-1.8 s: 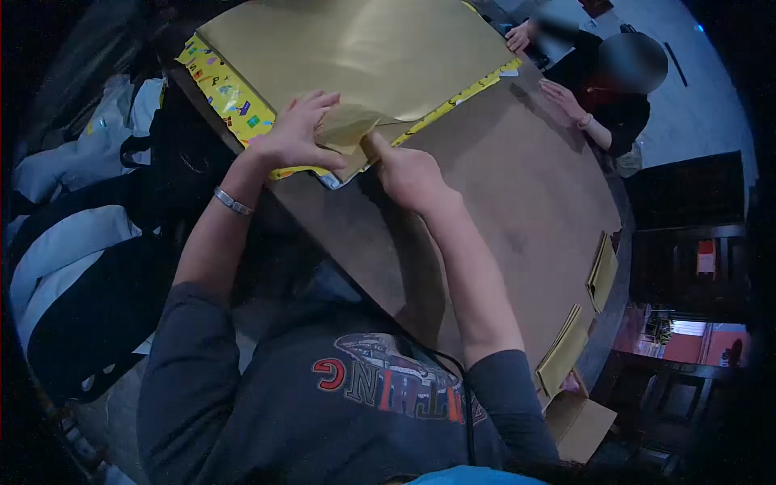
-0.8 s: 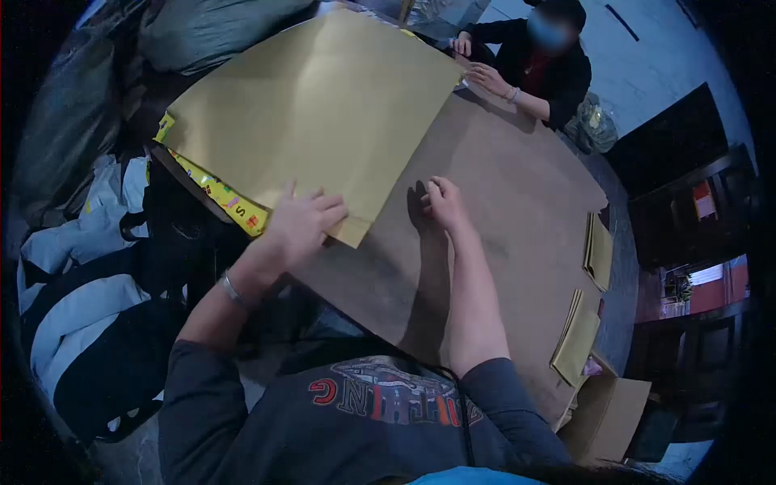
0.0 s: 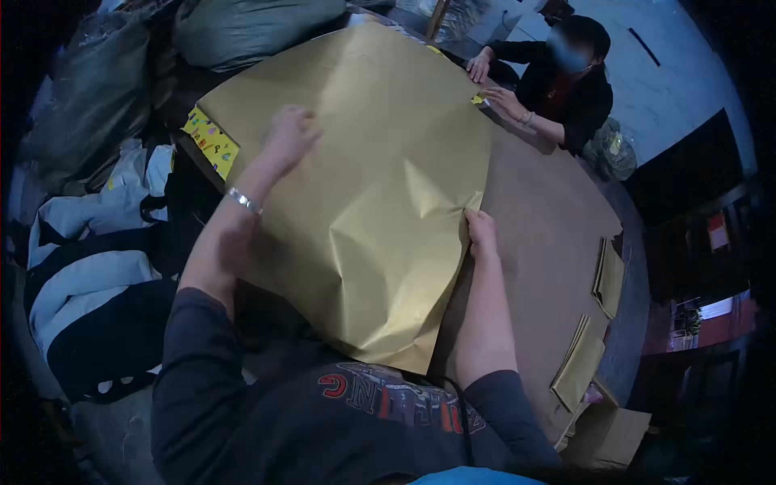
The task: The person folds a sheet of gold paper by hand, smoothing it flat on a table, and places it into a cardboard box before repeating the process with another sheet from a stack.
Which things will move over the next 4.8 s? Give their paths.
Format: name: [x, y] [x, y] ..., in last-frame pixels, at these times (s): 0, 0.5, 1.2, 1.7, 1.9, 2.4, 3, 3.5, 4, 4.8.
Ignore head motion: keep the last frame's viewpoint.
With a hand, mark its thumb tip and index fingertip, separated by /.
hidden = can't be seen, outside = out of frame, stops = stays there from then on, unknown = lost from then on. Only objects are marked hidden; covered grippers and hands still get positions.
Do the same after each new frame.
gold paper sheet: [358, 188] [361, 186] [413, 182] [538, 252] [563, 290] [572, 316] [463, 298] [462, 291] [473, 298] [476, 293]
left hand: [322, 138]/[313, 117] [290, 129]/[273, 127] [272, 60]/[281, 66] outside outside/[368, 5] [402, 2]/[432, 19] [456, 175]/[443, 182] [463, 184]/[446, 186] [432, 209]/[425, 195] [461, 178]/[455, 180]
right hand: [465, 209]/[462, 216] [468, 204]/[463, 214] [566, 237]/[546, 255] [659, 361]/[655, 324] [666, 405]/[662, 372] [700, 393]/[688, 381] [585, 304]/[581, 315] [574, 299]/[570, 312] [566, 317]/[564, 325] [572, 324]/[564, 331]

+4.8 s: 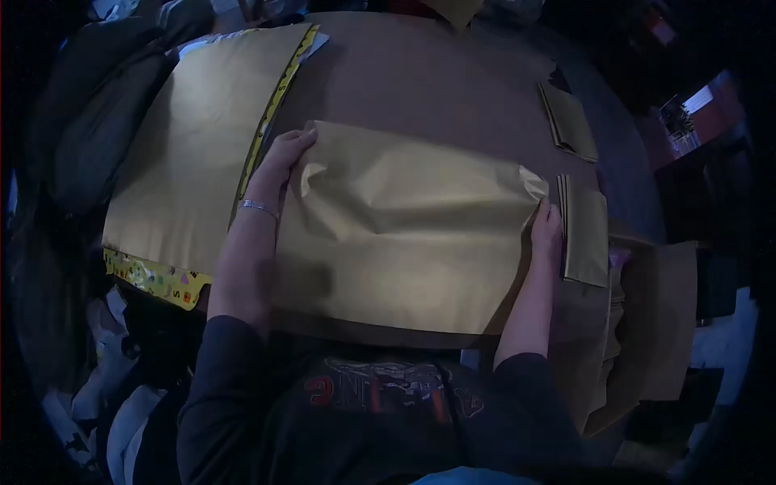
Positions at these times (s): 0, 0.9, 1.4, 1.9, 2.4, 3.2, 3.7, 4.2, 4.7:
gold paper sheet: [406, 233] [403, 229] [407, 229] [398, 231] [401, 216] stops
left hand: [314, 135]/[314, 138] [313, 127]/[311, 134] [316, 121]/[318, 126] [305, 185]/[292, 166] [306, 175]/[300, 170] [303, 176]/[298, 174] stops
right hand: [545, 199]/[542, 209] [545, 160]/[555, 160] [534, 201]/[534, 206] [533, 199]/[534, 204] [537, 213]/[539, 219] stops

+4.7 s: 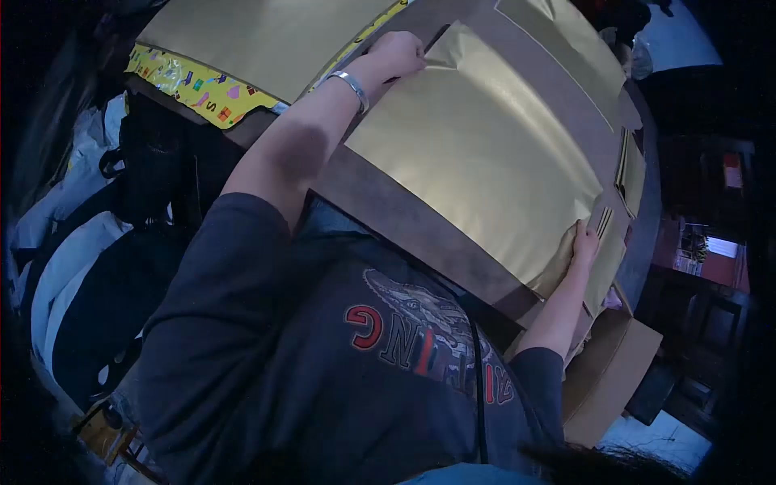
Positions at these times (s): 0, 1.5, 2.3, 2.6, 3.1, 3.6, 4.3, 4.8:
gold paper sheet: [483, 155] [491, 172] [490, 171] [489, 172] [488, 174] [491, 174] [487, 175] [480, 154]
right hand: [579, 219]/[576, 229] [577, 229]/[579, 233] [575, 230]/[577, 235] [575, 231]/[582, 233] [573, 233]/[577, 235] [574, 236]/[578, 236] [566, 238]/[570, 234] [552, 236]/[570, 231]

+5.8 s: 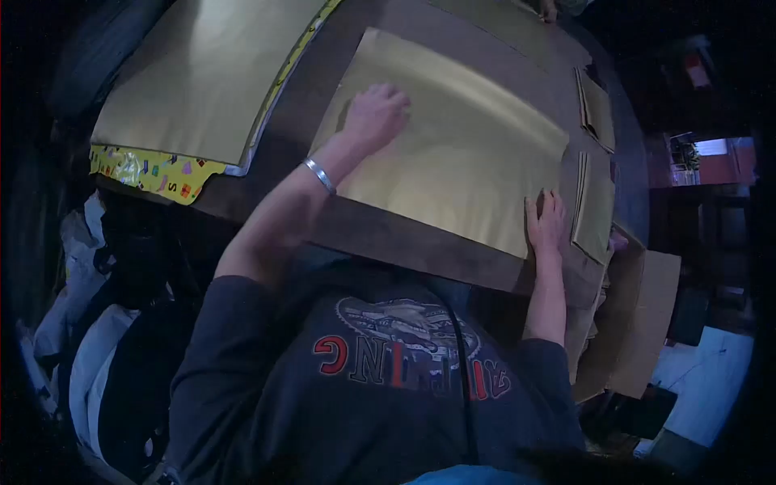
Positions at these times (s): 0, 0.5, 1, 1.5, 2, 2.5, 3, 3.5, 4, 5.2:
left hand: [400, 115]/[401, 101] [440, 157]/[444, 130] [439, 160]/[441, 126] [511, 148]/[514, 124] [417, 67]/[408, 42] [393, 54]/[391, 38] [392, 55]/[389, 36] [496, 109]/[494, 86] [404, 70]/[397, 44] [331, 143]/[312, 127]
right hand: [530, 202]/[547, 190] [491, 137]/[511, 123] [496, 107]/[510, 96] [539, 128]/[552, 122] [537, 126]/[550, 120] [396, 60]/[405, 44] [509, 101]/[522, 92] [536, 117]/[548, 111] [517, 108]/[531, 101] [527, 180]/[542, 170]

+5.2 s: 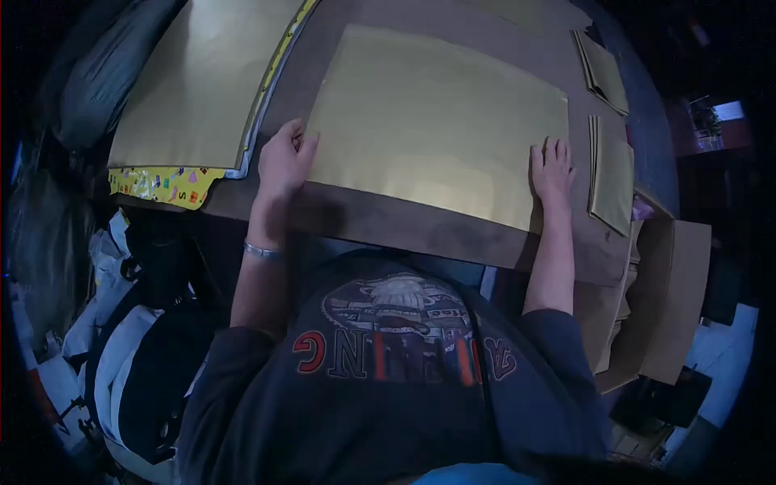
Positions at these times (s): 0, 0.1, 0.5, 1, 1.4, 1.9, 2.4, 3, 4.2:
gold paper sheet: [439, 127] [441, 127] [439, 126] [433, 128] [433, 130] [438, 125] [441, 118] [437, 113] [416, 185]
left hand: [315, 136]/[299, 124] [316, 134]/[300, 123] [320, 124]/[325, 122] [317, 180]/[305, 135] [323, 182]/[317, 142] [326, 165]/[318, 127] [341, 143]/[321, 94] [300, 73]/[303, 55] [303, 187]/[308, 182]
right hand: [533, 150]/[549, 138] [509, 157]/[527, 139] [389, 206]/[401, 154] [383, 190]/[389, 148] [376, 194]/[388, 153] [379, 187]/[382, 153] [381, 172]/[382, 136] [399, 155]/[396, 121] [496, 272]/[492, 242]

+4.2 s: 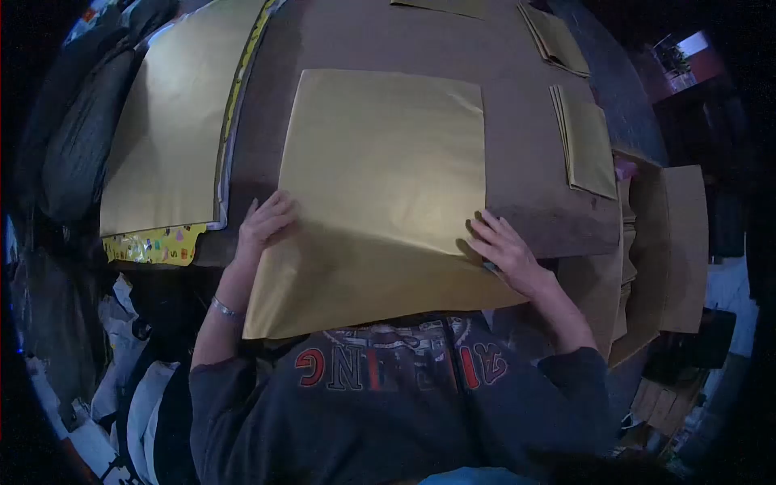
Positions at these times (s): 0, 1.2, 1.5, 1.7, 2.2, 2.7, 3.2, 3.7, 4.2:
gold paper sheet: [386, 200] [379, 143] [387, 162] [382, 164] [383, 161] [383, 164] [382, 162] stops
left hand: [283, 223]/[287, 218] [292, 197]/[274, 167] [297, 216]/[282, 182] [293, 223]/[279, 190] [288, 120]/[280, 108] [290, 120]/[286, 109] [291, 119]/[282, 109] [282, 118]/[280, 111] [278, 117]/[281, 110]
right hand: [482, 267]/[470, 240] [483, 155]/[487, 158] [493, 181]/[495, 173] [490, 174]/[491, 169] [485, 173]/[486, 171] stops

